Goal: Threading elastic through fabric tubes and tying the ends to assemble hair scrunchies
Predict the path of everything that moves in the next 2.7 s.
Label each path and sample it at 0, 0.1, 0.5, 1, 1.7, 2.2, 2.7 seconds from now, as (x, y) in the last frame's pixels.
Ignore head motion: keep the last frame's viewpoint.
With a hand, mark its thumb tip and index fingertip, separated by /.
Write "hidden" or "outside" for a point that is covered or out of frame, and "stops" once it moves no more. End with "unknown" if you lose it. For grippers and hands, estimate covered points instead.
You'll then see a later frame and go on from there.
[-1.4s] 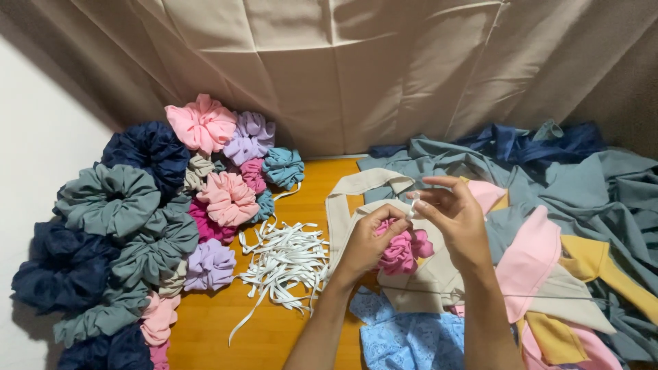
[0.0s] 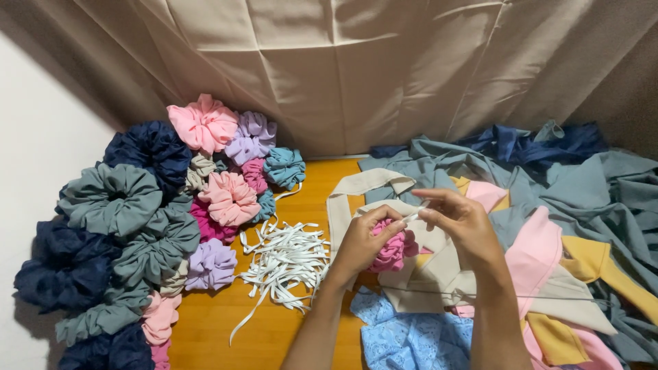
dark pink scrunchie with white elastic: (393, 247) (393, 247) (391, 247) (389, 246) (376, 262) (369, 237) (381, 246)
left hand: (406, 224)/(408, 227) (406, 225)/(409, 227) (405, 226)/(408, 228) (399, 220)/(399, 226) (378, 226)/(377, 230) (375, 212)/(376, 192) (385, 218)/(390, 215)
right hand: (419, 214)/(419, 189) (415, 220)/(413, 189) (419, 216)/(414, 196) (417, 211)/(416, 196) (423, 211)/(423, 203) (384, 219)/(384, 206) (392, 209)/(400, 200)

